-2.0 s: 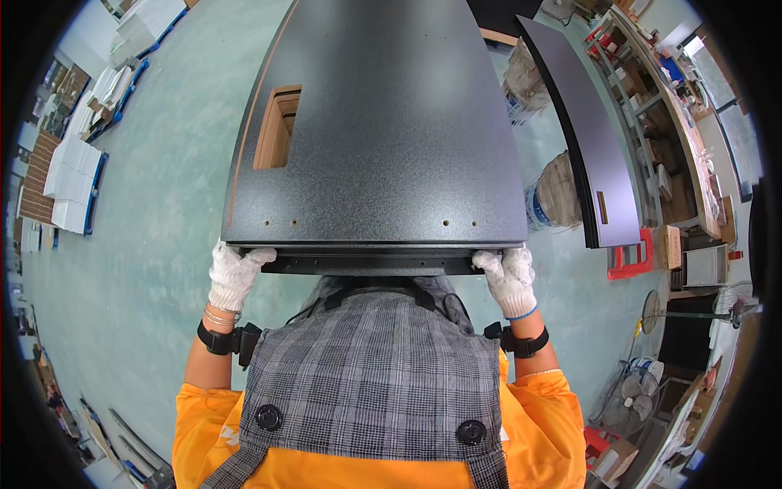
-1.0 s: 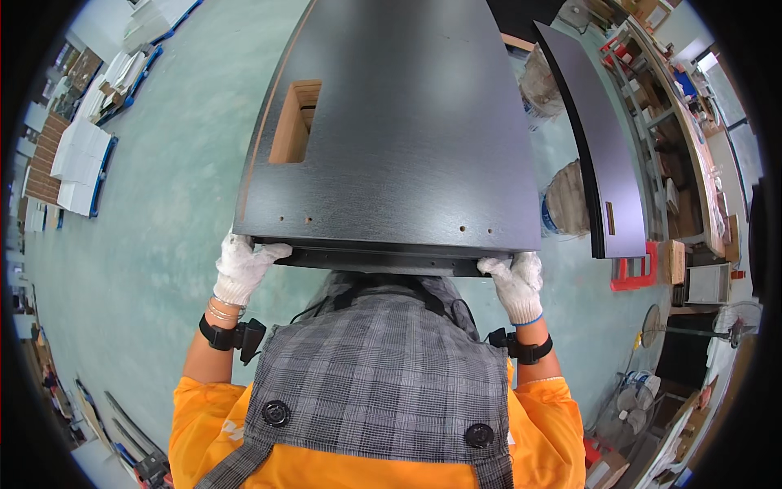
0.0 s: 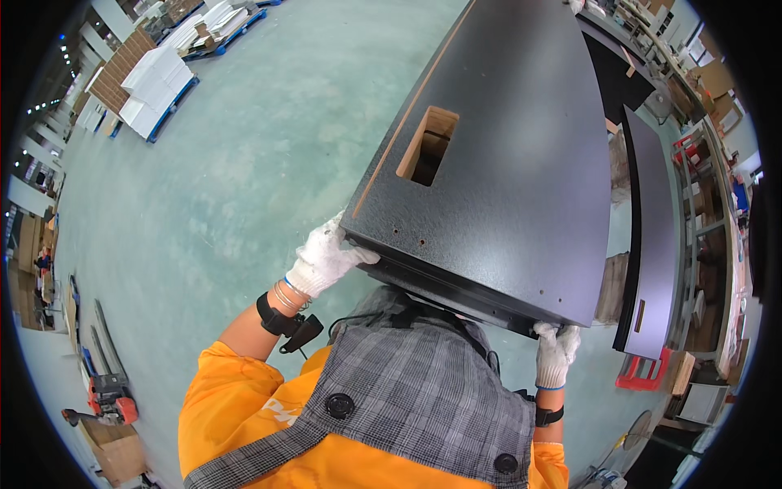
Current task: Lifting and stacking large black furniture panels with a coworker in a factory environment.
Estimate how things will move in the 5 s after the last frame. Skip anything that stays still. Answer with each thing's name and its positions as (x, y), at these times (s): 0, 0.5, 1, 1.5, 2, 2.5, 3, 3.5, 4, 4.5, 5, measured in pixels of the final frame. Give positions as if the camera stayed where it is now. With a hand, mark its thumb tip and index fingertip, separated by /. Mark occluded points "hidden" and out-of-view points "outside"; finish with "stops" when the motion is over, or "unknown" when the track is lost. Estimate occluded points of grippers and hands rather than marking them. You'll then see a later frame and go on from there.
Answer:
black furniture panels with cutout: (507, 147) (503, 142) (516, 154) (545, 144) (563, 182) (569, 176) (568, 174) (549, 160) (572, 178) (570, 176) (529, 147)
left hand: (374, 260)/(364, 215) (373, 261)/(363, 228) (429, 189)/(413, 159) (437, 220)/(381, 180) (423, 211)/(366, 166) (423, 206)/(371, 169) (416, 201)/(372, 168) (417, 203)/(370, 169) (419, 209)/(365, 169) (417, 208)/(372, 173) (360, 133)/(369, 115)
right hand: (537, 326)/(557, 313) (536, 327)/(556, 314) (531, 326)/(557, 312) (526, 326)/(559, 303) (520, 323)/(562, 292) stops

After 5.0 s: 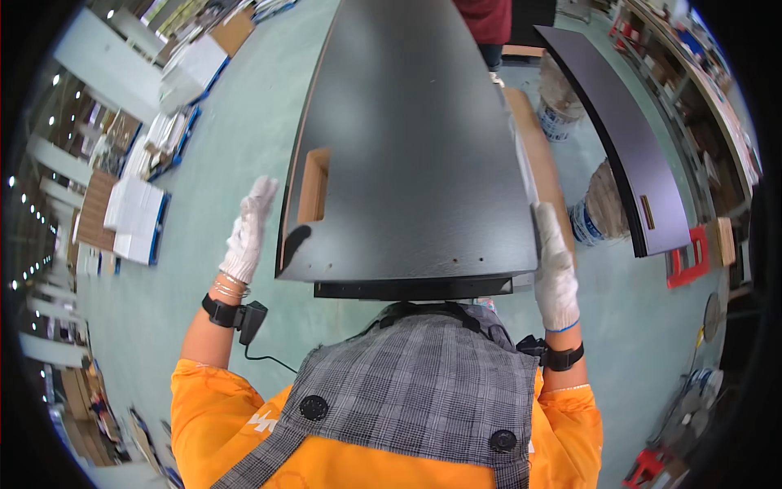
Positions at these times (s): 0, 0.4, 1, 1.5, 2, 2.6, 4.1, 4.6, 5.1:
black furniture panels with cutout: (401, 128) (418, 141) (417, 132) (388, 128) (337, 110) stops
black furniture panels with cutout: (617, 122) (617, 122) (617, 122) (617, 122) (617, 122) (617, 122) (617, 137) (603, 90) (477, 85)
left hand: (257, 200)/(271, 178) (255, 211)/(296, 207) (279, 216)/(297, 209) (268, 243)/(265, 244) (303, 352)/(311, 346) (495, 366)/(489, 364) (639, 221)/(622, 235) (659, 173)/(612, 206) (374, 203)/(382, 210)
right hand: (560, 248)/(542, 204) (560, 210)/(535, 197) (544, 219)/(535, 198) (525, 248)/(511, 198) (583, 241)/(568, 251) (660, 253)/(657, 264) (681, 205)/(672, 219) (720, 195)/(698, 202) (649, 178)/(629, 183)

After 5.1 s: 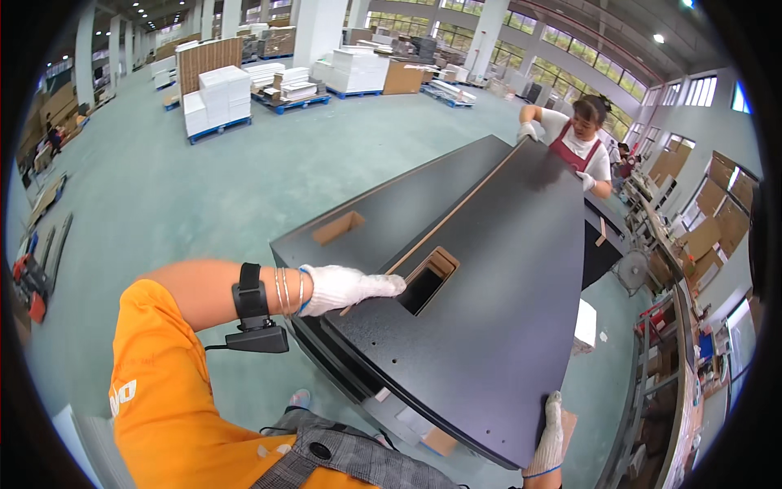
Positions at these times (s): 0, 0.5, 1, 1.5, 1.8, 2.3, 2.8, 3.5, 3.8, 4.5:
black furniture panels with cutout: (501, 281) (488, 278) (478, 286) (491, 287) (484, 288) (451, 281) (439, 271) (435, 278) (441, 277) (457, 275)
left hand: (403, 281)/(390, 291) (386, 282)/(363, 292) (343, 112)/(342, 123) (329, 237)/(344, 232) (328, 229)/(348, 235) (323, 218)/(350, 244) (283, 212)/(321, 221) (297, 281)/(309, 227) (296, 275)/(309, 229) (264, 211)/(310, 212)
right hand: (551, 397)/(536, 395) (536, 380)/(521, 377) (533, 380)/(516, 379) (532, 392)/(520, 388) (525, 385)/(517, 382) (493, 368)/(484, 366) (457, 382)/(482, 371) (419, 401)/(476, 384) (434, 404)/(479, 392) (491, 438)/(497, 392)

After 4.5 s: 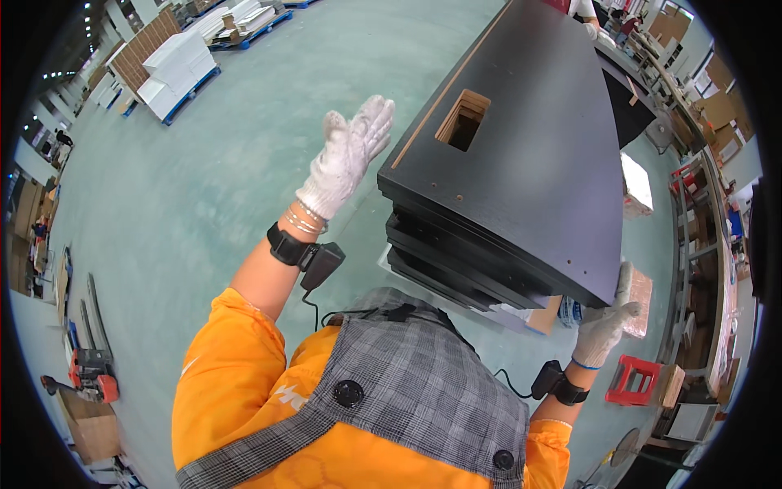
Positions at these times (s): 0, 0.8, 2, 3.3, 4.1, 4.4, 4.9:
black furniture panels with cutout: (532, 141) (525, 121) (574, 146) (520, 108) (537, 90) (560, 109) (604, 169)
left hand: (326, 117)/(380, 102) (360, 91)/(413, 100) (352, 98)/(398, 104) (392, 110)/(416, 111) (377, 130)/(401, 136) (373, 172)/(379, 155) (319, 215)/(317, 227)
right hand: (644, 316)/(624, 264) (647, 268)/(621, 235) (627, 248)/(602, 234) (632, 249)/(611, 244) (620, 254)/(595, 240) (595, 260)/(574, 247) (554, 359)/(542, 367)

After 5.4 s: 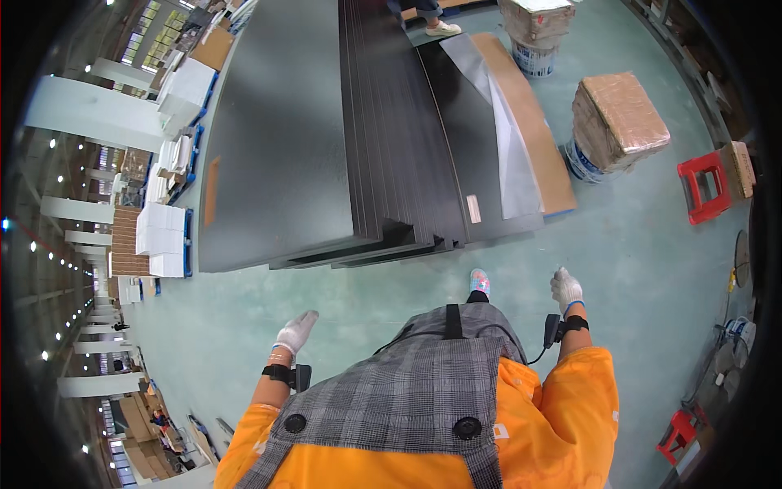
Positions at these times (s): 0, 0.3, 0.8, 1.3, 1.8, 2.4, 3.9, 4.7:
left hand: (315, 315)/(311, 313) (337, 336)/(331, 331) (373, 392)/(366, 385) (436, 367)/(431, 368) (602, 328)/(585, 319) (612, 131)/(609, 133) (580, 26)/(570, 25) outside
right hand: (560, 267)/(553, 277) (564, 289)/(558, 300) (594, 343)/(586, 355) (633, 355)/(632, 357) (675, 396)/(666, 400) (712, 408)/(708, 415) unknown

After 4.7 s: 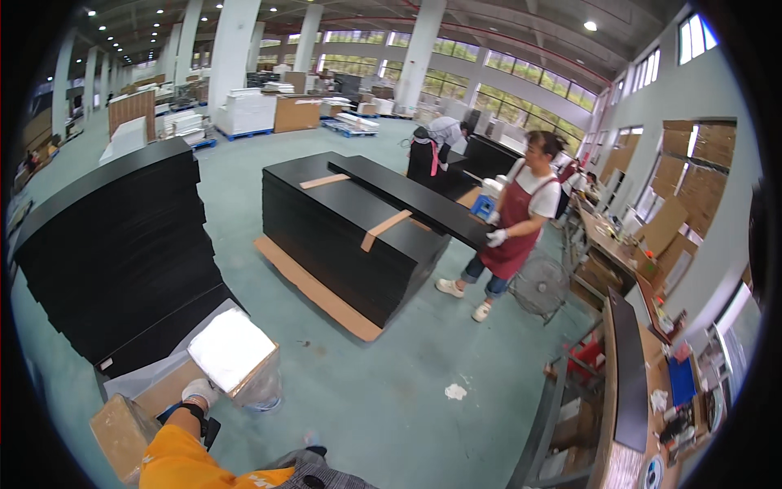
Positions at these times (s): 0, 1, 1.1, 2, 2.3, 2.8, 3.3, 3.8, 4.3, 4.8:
brown cardboard strip: (325, 181) (325, 181) (325, 181) (325, 181) (325, 181) (359, 207) (362, 212) (361, 212) (358, 214) (343, 200)
brown cardboard strip: (385, 226) (385, 226) (385, 226) (385, 226) (403, 211) (399, 199) (381, 186) (339, 169) (333, 170) (309, 162)
left hand: (215, 391)/(210, 390) (218, 310)/(200, 307) (219, 306)/(201, 303) (243, 225)/(234, 223) (276, 202)/(270, 198) (324, 197)/(319, 187) (325, 199)/(322, 196) (324, 188)/(321, 197) (305, 186)/(303, 191) (238, 202)/(233, 210)
right hand: outside (436, 315)/(435, 328) (419, 289)/(424, 300) (383, 238)/(390, 246) (388, 250)/(392, 252) (380, 235)/(388, 241) (366, 219)/(369, 221) (336, 202)/(333, 204) (324, 191)/(324, 197) (308, 174)/(308, 180)

